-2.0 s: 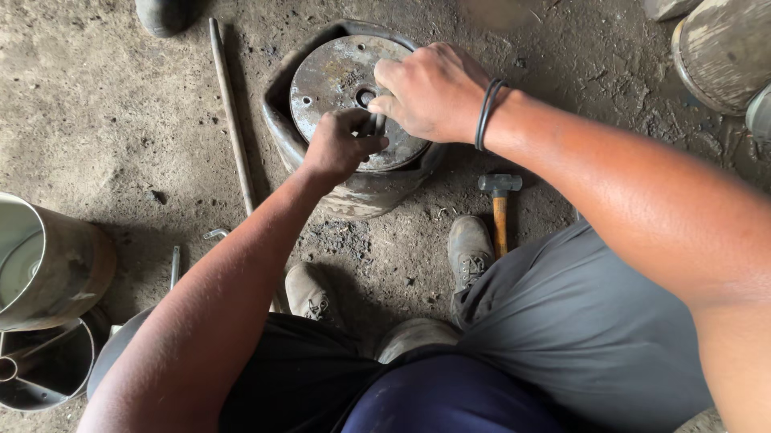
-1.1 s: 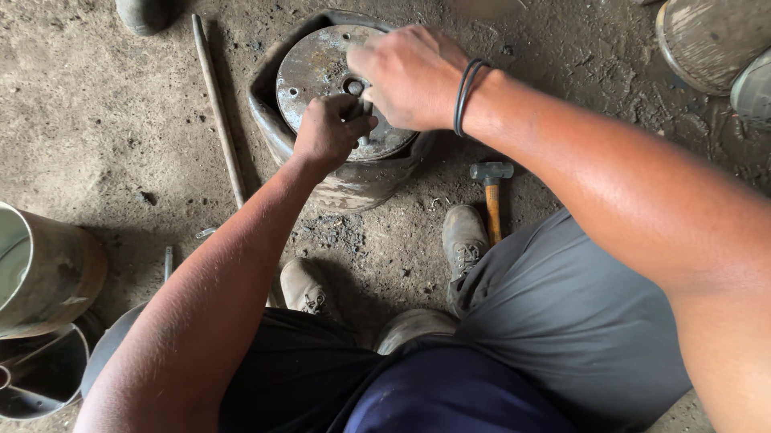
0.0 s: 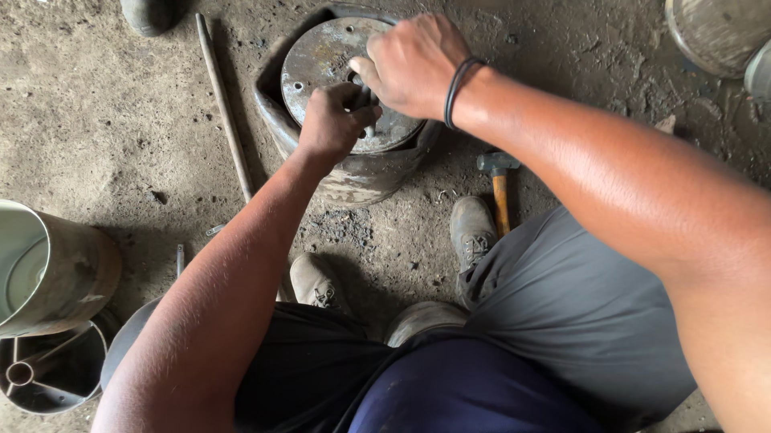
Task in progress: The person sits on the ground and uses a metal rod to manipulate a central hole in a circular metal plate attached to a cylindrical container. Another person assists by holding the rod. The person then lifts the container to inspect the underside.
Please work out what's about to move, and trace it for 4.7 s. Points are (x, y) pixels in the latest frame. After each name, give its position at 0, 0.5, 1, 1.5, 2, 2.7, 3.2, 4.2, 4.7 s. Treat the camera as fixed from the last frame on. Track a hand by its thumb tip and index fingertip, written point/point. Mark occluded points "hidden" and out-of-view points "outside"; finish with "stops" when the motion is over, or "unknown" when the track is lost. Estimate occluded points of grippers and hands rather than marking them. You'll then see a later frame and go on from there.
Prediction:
long steel hex bolt: hidden (278, 31) (276, 49) (283, 55) (286, 52) (290, 56) (288, 55) (286, 56) (288, 62)
left hand: (378, 113)/(372, 104) (279, 21)/(277, 12) (271, 31)/(269, 31) (280, 39)/(279, 42) (274, 28)/outside (283, 18)/(285, 7) (286, 5)/(264, 7) (278, 5)/(270, 4) (287, 8)/(275, 11)
right hand: (367, 62)/(398, 75) (359, 70)/(397, 71) (368, 84)/(387, 66) (372, 89)/(383, 73) (361, 84)/(392, 72) (369, 87)/(384, 69) (368, 86)/(388, 66) (366, 90)/(383, 70) (368, 93)/(386, 76)

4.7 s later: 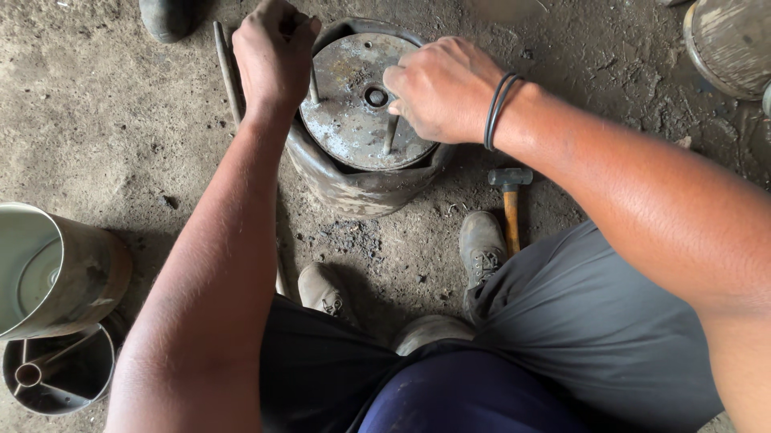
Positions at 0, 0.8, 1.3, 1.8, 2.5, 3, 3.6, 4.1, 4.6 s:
left hand: (312, 22)/(300, 25) (306, 16)/(284, 14) (298, 18)/(308, 16) (310, 18)/(286, 19) (308, 20)/(299, 29) (305, 17)/(299, 28) (314, 16)/(298, 23) (312, 15)/(309, 20) (306, 14)/(299, 18)
right hand: (393, 108)/(411, 91) (394, 103)/(407, 90) (390, 106)/(406, 90) (391, 105)/(405, 89) (392, 105)/(406, 86) (388, 101)/(418, 88) (394, 108)/(414, 88) (392, 106)/(415, 91) (386, 95)/(429, 106)

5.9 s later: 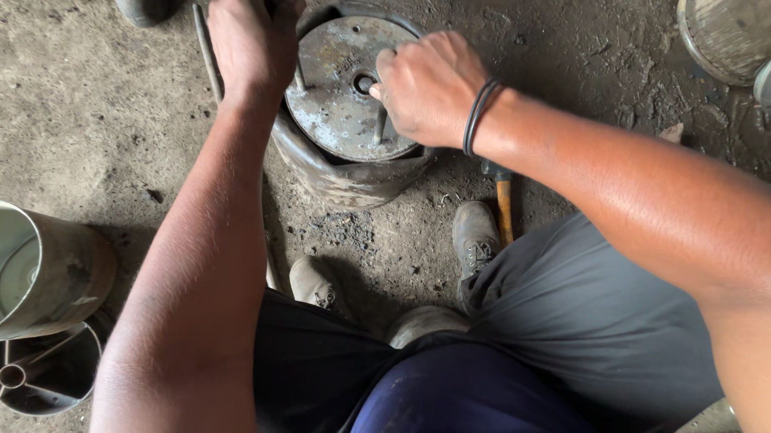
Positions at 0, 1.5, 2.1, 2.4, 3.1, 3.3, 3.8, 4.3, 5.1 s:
long steel hex bolt: (298, 65) (296, 41) stops
left hand: outside/(286, 5) (359, 120)/(369, 100) (379, 105)/(377, 115) (392, 102)/(386, 110) (405, 79)/(405, 82) (410, 85)/(408, 78) (397, 73)/(400, 95) (400, 73)/(395, 86) (402, 72)/(395, 83)
right hand: (397, 74)/(413, 86) (381, 95)/(410, 79) (383, 69)/(415, 73) (374, 83)/(399, 61) (392, 76)/(416, 72) (402, 61)/(408, 59) (399, 62)/(410, 63) (383, 80)/(405, 65) (386, 77)/(404, 64)

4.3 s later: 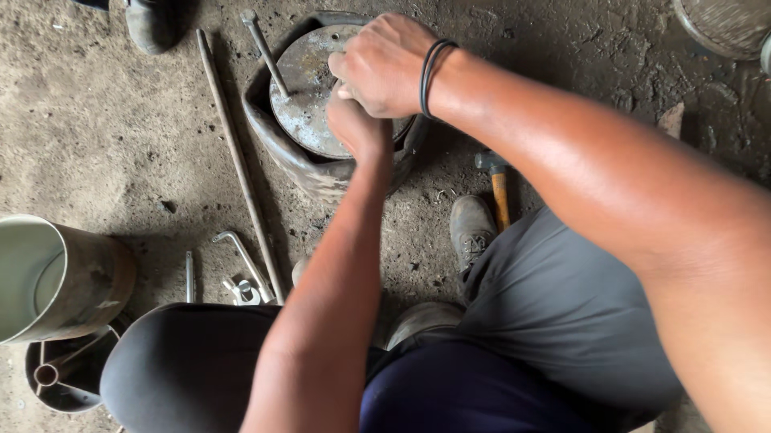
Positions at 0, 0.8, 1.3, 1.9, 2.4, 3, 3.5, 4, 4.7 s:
left hand: (368, 79)/(366, 91) (371, 78)/(366, 88) (373, 85)/(367, 89) (369, 91)/(370, 95) (367, 81)/(370, 91) (369, 82)/(368, 93) (372, 87)/(373, 92) (343, 112)/(343, 124) (361, 108)/(347, 116)
right hand: (346, 86)/(368, 71) (348, 83)/(366, 69) (353, 80)/(365, 71) (346, 87)/(367, 73) (339, 74)/(363, 73) (344, 81)/(370, 71) (343, 79)/(372, 83) (353, 72)/(365, 66) (346, 85)/(362, 69)

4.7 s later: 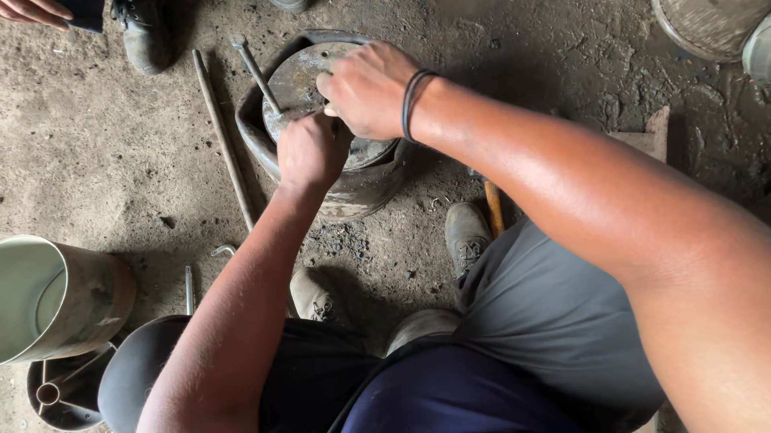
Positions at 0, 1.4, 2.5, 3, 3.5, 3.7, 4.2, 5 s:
left hand: (349, 123)/(336, 131) (352, 116)/(359, 116) (360, 107)/(367, 116) (355, 108)/(358, 113) (362, 109)/(364, 121) (357, 114)/(352, 108) (354, 123)/(343, 132) (367, 110)/(363, 108)
right hand: (331, 103)/(347, 88) (335, 105)/(351, 89) (342, 103)/(356, 90) (348, 95)/(353, 87) (332, 103)/(355, 95) (329, 107)/(351, 91) (344, 93)/(354, 87) (362, 95)/(357, 91)

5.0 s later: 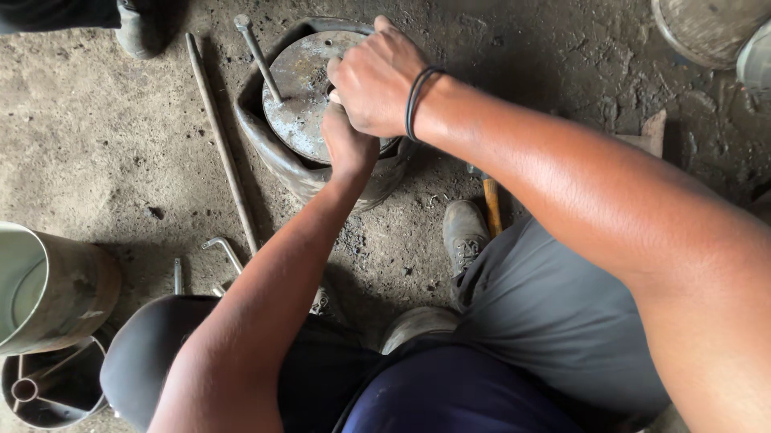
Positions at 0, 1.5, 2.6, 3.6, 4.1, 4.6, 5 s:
left hand: (371, 101)/(367, 99) (344, 119)/(344, 129) (353, 114)/(346, 126) (357, 114)/(347, 122) (335, 123)/(333, 129) (362, 109)/(373, 114) (361, 111)/(366, 117)
right hand: (370, 85)/(364, 81) (341, 89)/(370, 93) (332, 92)/(360, 85) (348, 91)/(357, 77) (353, 88)/(361, 90) (340, 98)/(355, 87) (336, 100)/(360, 95)

